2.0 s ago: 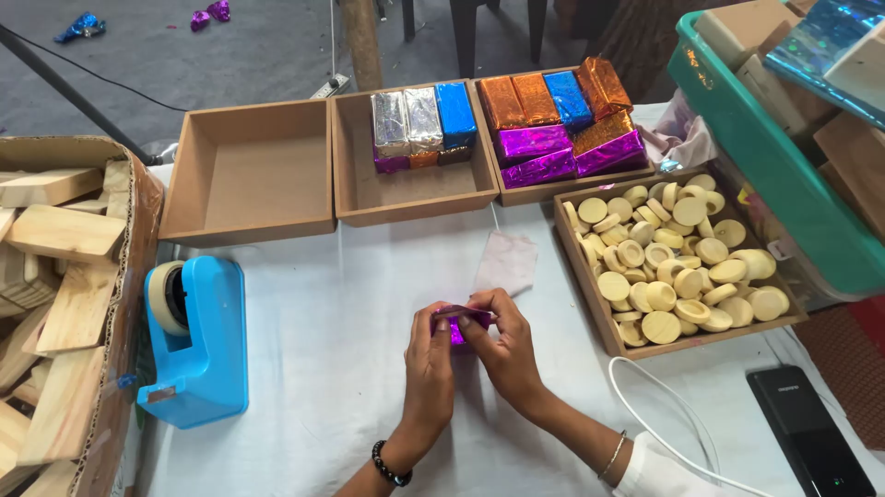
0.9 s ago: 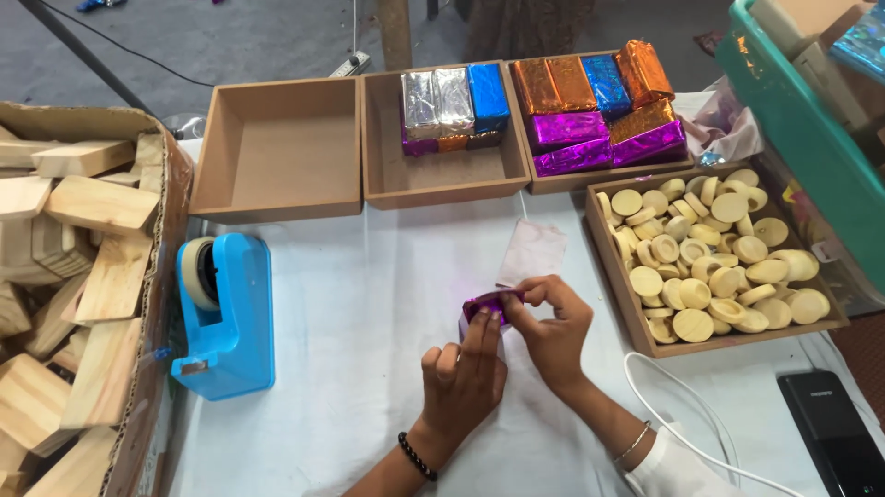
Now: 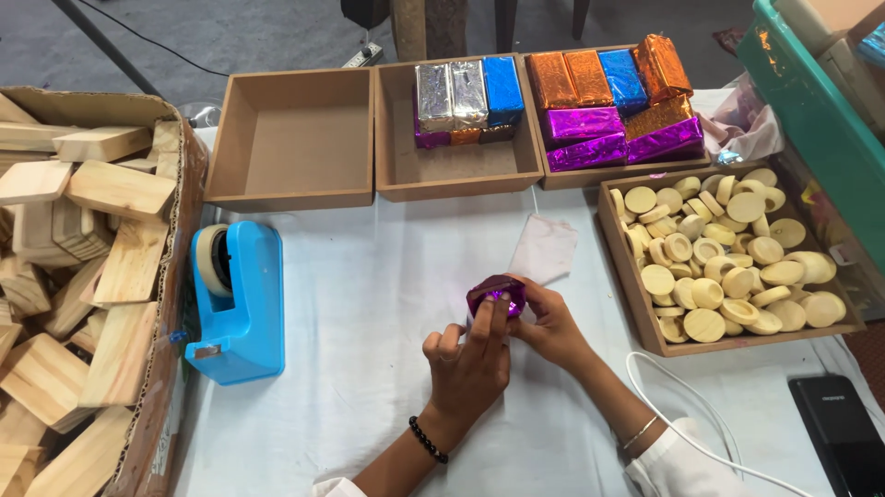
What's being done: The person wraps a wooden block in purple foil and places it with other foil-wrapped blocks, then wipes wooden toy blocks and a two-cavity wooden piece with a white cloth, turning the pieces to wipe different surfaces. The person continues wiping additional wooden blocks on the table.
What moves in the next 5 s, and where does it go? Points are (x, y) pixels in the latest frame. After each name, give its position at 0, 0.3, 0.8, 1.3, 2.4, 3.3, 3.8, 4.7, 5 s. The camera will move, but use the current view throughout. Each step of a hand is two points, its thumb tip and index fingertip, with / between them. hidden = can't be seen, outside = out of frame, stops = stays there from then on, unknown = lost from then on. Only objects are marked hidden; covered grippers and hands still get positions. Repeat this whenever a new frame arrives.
left hand: (488, 334)/(499, 299) (485, 331)/(502, 299) (488, 335)/(503, 298) (487, 331)/(506, 298) (490, 333)/(497, 307) (468, 350)/(478, 287) (462, 338)/(466, 306) (477, 286)/(464, 292) (453, 274)/(453, 277)
right hand: (497, 325)/(494, 283) (497, 318)/(500, 274) (495, 314)/(501, 274) (497, 312)/(501, 274) (494, 328)/(519, 302) (486, 324)/(499, 297) stops

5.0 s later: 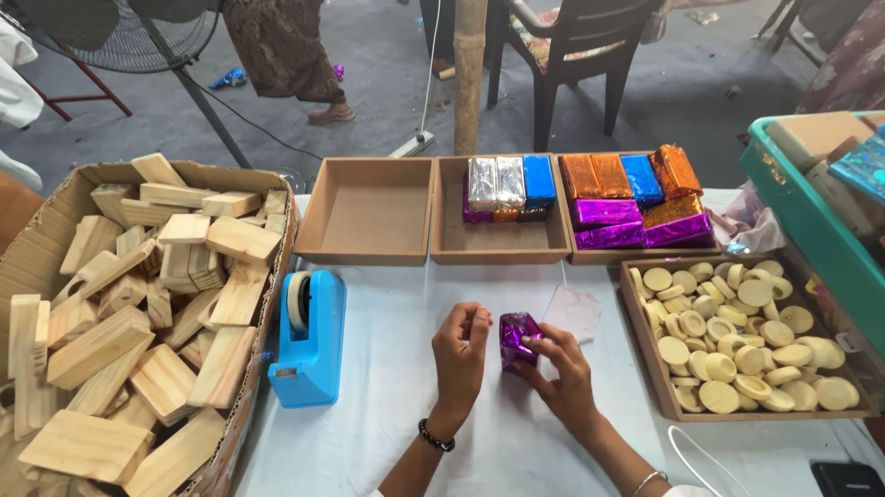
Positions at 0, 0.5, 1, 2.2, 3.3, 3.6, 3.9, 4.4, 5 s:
purple foil-wrapped block: (519, 340) (520, 341) (523, 343) (532, 337) (531, 352) (532, 351) (538, 345) (545, 357) (536, 364)
left hand: (490, 315)/(490, 319) (520, 364)/(507, 334) (524, 368)/(497, 328) (514, 373)/(527, 335) (506, 376)/(531, 343) (504, 378)/(530, 345) (514, 373)/(532, 335) (546, 340)/(540, 313) (535, 338)/(540, 336)
right hand: (519, 365)/(529, 338) (525, 363)/(530, 336) (526, 364)/(534, 335) (533, 363)/(538, 336) (535, 333)/(531, 323) (564, 310)/(562, 291) (552, 338)/(543, 327) (556, 337)/(547, 330) (553, 345)/(552, 338)

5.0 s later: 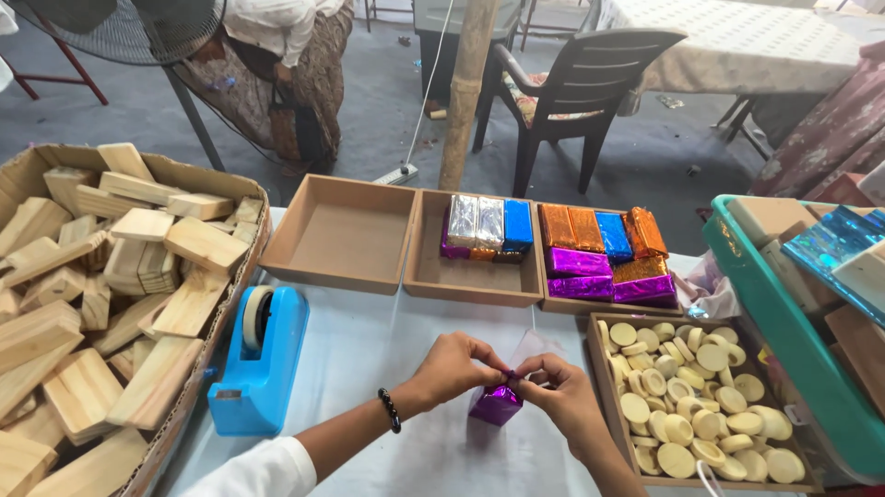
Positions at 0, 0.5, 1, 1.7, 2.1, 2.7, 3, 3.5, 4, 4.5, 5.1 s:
purple foil-wrapped block: (498, 400) (491, 401) (485, 395) (449, 348) (439, 344) (451, 353) (458, 371) (477, 361) (472, 359) (480, 365) (488, 376)
left hand: (500, 374)/(504, 371) (494, 381)/(497, 373) (491, 416)/(488, 389) (422, 339)/(417, 328) (417, 331)/(411, 321) (435, 342)/(428, 328) (463, 388)/(460, 366) (479, 384)/(477, 363) (480, 388)/(484, 376) (487, 398)/(489, 397) (490, 417)/(498, 412)
right hand: (516, 383)/(516, 376) (506, 404)/(510, 380) (509, 395)/(508, 376) (237, 371)/(233, 375) (212, 381)/(214, 389) (269, 438)/(266, 444) (474, 403)/(456, 409) (537, 351)/(512, 394) (518, 356)/(500, 390) (515, 365)/(506, 406) (530, 361)/(513, 432)

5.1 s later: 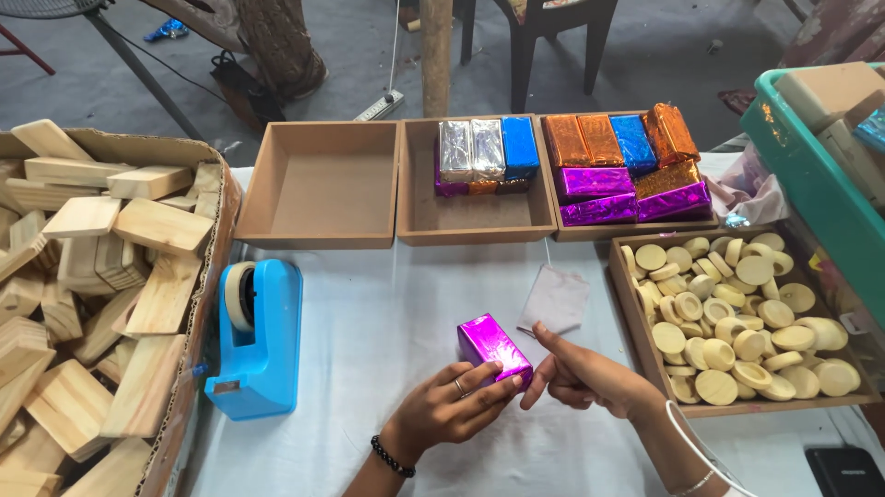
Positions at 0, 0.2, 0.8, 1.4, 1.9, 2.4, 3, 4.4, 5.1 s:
purple foil-wrapped block: (494, 352) (451, 333) (470, 344) (486, 359) (468, 350) (468, 348) (460, 354) (479, 372) (463, 345)
left hand: (500, 398)/(509, 392) (464, 366)/(469, 351) (478, 375)/(478, 362) (491, 381)/(475, 372) (476, 367)/(467, 333) (453, 353)/(468, 339) (441, 331)/(448, 320) (486, 388)/(470, 341) (436, 323)/(431, 301)
right hand: (541, 329)/(528, 407) (531, 353)/(545, 440) (504, 380)/(512, 355) (505, 375)/(513, 367) (501, 391)/(502, 380) (498, 380)/(505, 377) (494, 378)/(492, 334) (498, 385)/(499, 347) (223, 339)/(219, 344)

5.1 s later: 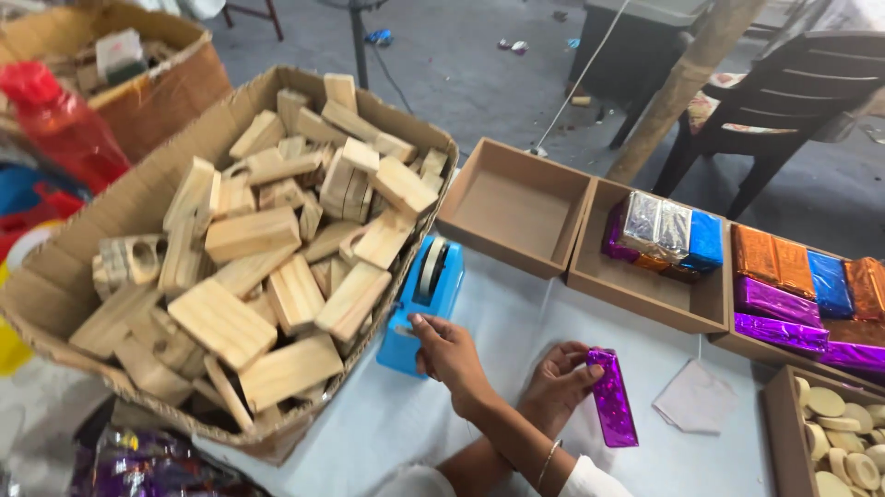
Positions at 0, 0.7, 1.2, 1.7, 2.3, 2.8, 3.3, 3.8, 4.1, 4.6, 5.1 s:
purple foil-wrapped block: (610, 398) (611, 404) (602, 400) (616, 391) (616, 395) (617, 400) (623, 408) (623, 411) (628, 408) (618, 397) (615, 394)
left hand: (590, 368)/(583, 348) (595, 377)/(584, 355) (621, 419)/(600, 364) (626, 418)/(604, 359) (631, 425)/(608, 365) (633, 430)/(608, 367) (640, 443)/(638, 390) (630, 436)/(625, 384) (632, 432)/(622, 377) (625, 425)/(608, 368) (596, 375)/(595, 364)
right hand: (417, 319)/(402, 323) (388, 376)/(389, 390) (611, 436)/(606, 433) (634, 423)/(637, 411) (629, 410)/(634, 389) (655, 329)/(670, 293) (441, 369)/(427, 360) (694, 387)/(670, 374) (668, 396)/(648, 394) (646, 398)/(640, 398) (624, 420)/(628, 392)

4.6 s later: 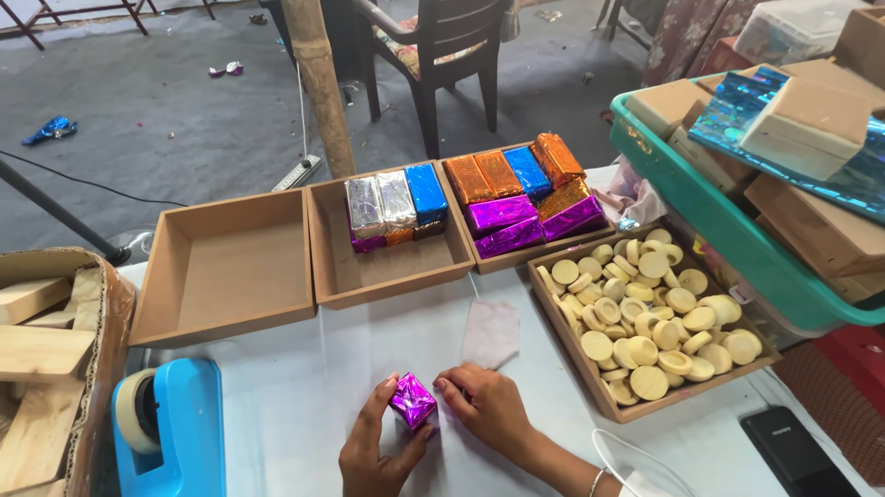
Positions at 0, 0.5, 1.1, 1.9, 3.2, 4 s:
purple foil-wrapped block: (411, 403) (408, 402) (409, 389) (339, 218) stops
left hand: (430, 426)/(388, 381) (372, 401)/(377, 382) (430, 415)/(380, 368) (353, 243)/(335, 243) (367, 239)/(349, 251) (368, 238)/(358, 249)
right hand: (440, 385)/(440, 384) (428, 421)/(425, 387) (450, 405)/(435, 393) (464, 412)/(451, 409) (474, 350)/(483, 308) (507, 344)/(488, 311)

